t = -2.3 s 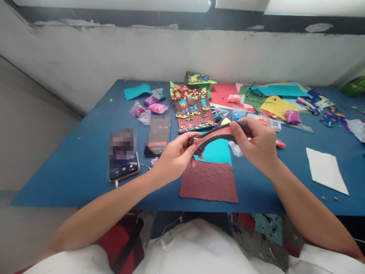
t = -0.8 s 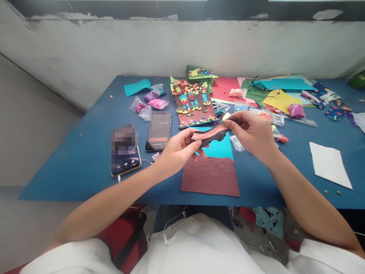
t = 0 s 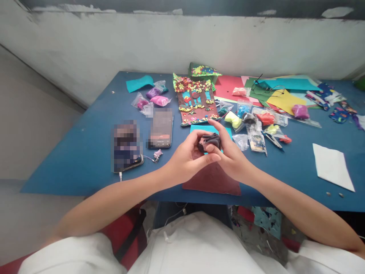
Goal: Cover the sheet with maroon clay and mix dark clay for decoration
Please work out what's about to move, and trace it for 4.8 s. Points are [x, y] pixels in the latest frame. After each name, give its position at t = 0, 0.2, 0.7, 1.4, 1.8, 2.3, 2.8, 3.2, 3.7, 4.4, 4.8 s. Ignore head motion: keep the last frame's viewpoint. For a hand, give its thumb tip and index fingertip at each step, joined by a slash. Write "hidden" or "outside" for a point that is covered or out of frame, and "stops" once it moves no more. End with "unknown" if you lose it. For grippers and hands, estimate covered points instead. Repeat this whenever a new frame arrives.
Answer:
dark modeling clay lump: [209, 142] [209, 142] [219, 123] [204, 145] [218, 128] [205, 143] [217, 131] [210, 145] [213, 137] [208, 143] [222, 124]
left hand: [226, 155]/[213, 138] [225, 156]/[205, 146] [206, 131]/[201, 132] [219, 150]/[212, 131] [210, 137]/[208, 129] [221, 153]/[207, 121] [217, 136]/[208, 134] [206, 135]/[210, 127] [214, 141]/[208, 134] [225, 153]/[207, 117] [203, 123]/[199, 121]
right hand: [202, 145]/[201, 124] [203, 145]/[203, 145] [238, 107]/[242, 114] [206, 141]/[205, 146] [235, 112]/[237, 120] [203, 147]/[198, 128] [229, 115]/[234, 118] [206, 147]/[202, 124] [216, 129]/[219, 131] [203, 145]/[202, 140] [244, 114]/[231, 112]

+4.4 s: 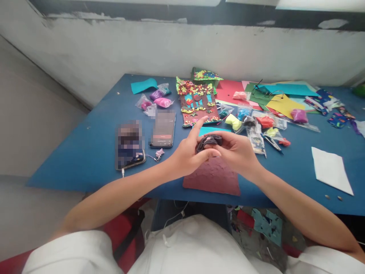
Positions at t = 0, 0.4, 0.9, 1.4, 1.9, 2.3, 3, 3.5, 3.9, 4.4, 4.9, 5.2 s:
dark modeling clay lump: [209, 142] [222, 124] [211, 144] [227, 129] [210, 135] [221, 136] [221, 126] [208, 148] [224, 132] [211, 144] [209, 146] [212, 137]
left hand: [225, 151]/[208, 118] [204, 123]/[201, 122] [218, 141]/[209, 123] [200, 125]/[206, 121] [214, 138]/[205, 122] [208, 126]/[207, 119] [215, 134]/[212, 123] [223, 163]/[211, 120] [217, 139]/[214, 126] [227, 150]/[222, 137] [222, 152]/[219, 147] [215, 143]/[213, 145]
right hand: [204, 144]/[203, 139] [243, 114]/[231, 113] [204, 146]/[199, 138] [237, 120]/[232, 102] [215, 129]/[213, 133] [229, 134]/[220, 113] [235, 119]/[235, 119] [209, 155]/[195, 141] [239, 127]/[239, 124] [202, 162]/[196, 126] [210, 150]/[207, 140] [219, 134]/[221, 134]

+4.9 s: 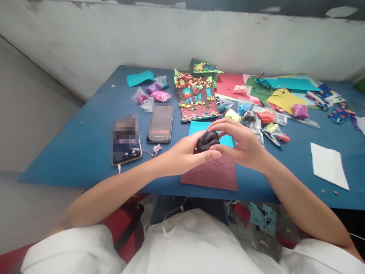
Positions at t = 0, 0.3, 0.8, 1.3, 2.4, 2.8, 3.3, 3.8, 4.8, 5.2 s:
dark modeling clay lump: [208, 141] [212, 132] [211, 139] [216, 135] [231, 122] [210, 155] [225, 127] [209, 154] [209, 146] [206, 138]
left hand: [222, 148]/[219, 143] [214, 138]/[213, 140] [208, 125]/[214, 141] [221, 137]/[210, 147] [215, 121]/[200, 139] [222, 144]/[211, 168] [223, 130]/[200, 153] [232, 166]/[211, 170] [227, 140]/[211, 160] [213, 125]/[203, 145]
right hand: [209, 146]/[206, 135] [218, 129]/[221, 129] [215, 151]/[207, 114] [216, 135]/[214, 131] [241, 120]/[237, 107] [201, 162]/[191, 143] [235, 122]/[234, 121] [204, 159]/[191, 144] [200, 165]/[194, 133] [219, 148]/[207, 124]

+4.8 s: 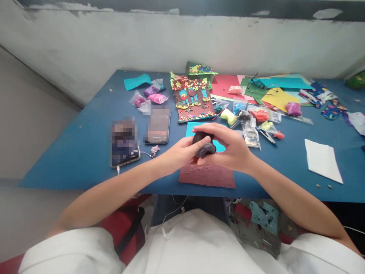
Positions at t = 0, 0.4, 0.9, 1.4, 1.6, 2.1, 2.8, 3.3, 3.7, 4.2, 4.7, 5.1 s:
dark modeling clay lump: [204, 145] [201, 137] [204, 136] [212, 134] [205, 136] [209, 141] [197, 150] [222, 115] [210, 145] [212, 148] [218, 150] [233, 131]
left hand: [219, 137]/[206, 158] [205, 124]/[198, 144] [214, 132]/[201, 147] [202, 123]/[206, 148] [212, 141]/[204, 157] [215, 135]/[203, 154] [207, 133]/[198, 159] [204, 113]/[197, 138] [227, 133]/[220, 143] [219, 148]/[205, 161] [220, 142]/[210, 181] [209, 125]/[205, 161]
right hand: [195, 163]/[189, 132] [211, 145]/[201, 123] [208, 132]/[209, 137] [227, 127]/[209, 105] [196, 150]/[186, 131] [207, 138]/[207, 139] [187, 125]/[188, 140] [270, 64]/[234, 99] [217, 125]/[192, 127] [219, 147]/[213, 151] [205, 156]/[200, 143] [234, 114]/[219, 127]

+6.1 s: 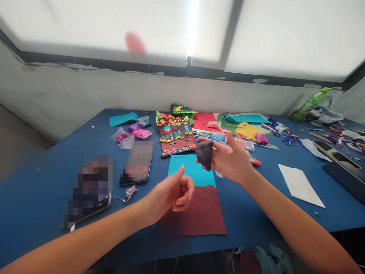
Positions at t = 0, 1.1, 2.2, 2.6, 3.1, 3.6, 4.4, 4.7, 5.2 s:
dark modeling clay lump: [205, 154] hidden [234, 173] [190, 178] [174, 184] [169, 184] [190, 205] [223, 166] [221, 169]
right hand: [223, 128]/[202, 144] [175, 227]/[182, 171] [225, 125]/[230, 156] [194, 174]/[179, 161] [202, 174]/[190, 164] [201, 203]/[190, 200] [182, 209]/[177, 176] [219, 147]/[213, 165] [229, 142]/[208, 164]

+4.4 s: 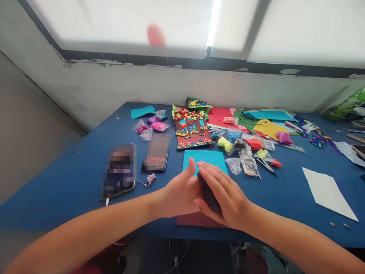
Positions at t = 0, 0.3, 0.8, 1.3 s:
dark modeling clay lump: [209, 195] [244, 163] [240, 165] [202, 192]
left hand: [202, 153]/[234, 179] [190, 144]/[211, 161] [196, 147]/[207, 167] [229, 196]/[219, 187]
right hand: [200, 198]/[198, 167] [243, 143]/[232, 161] [253, 139]/[226, 159] outside/[235, 218]

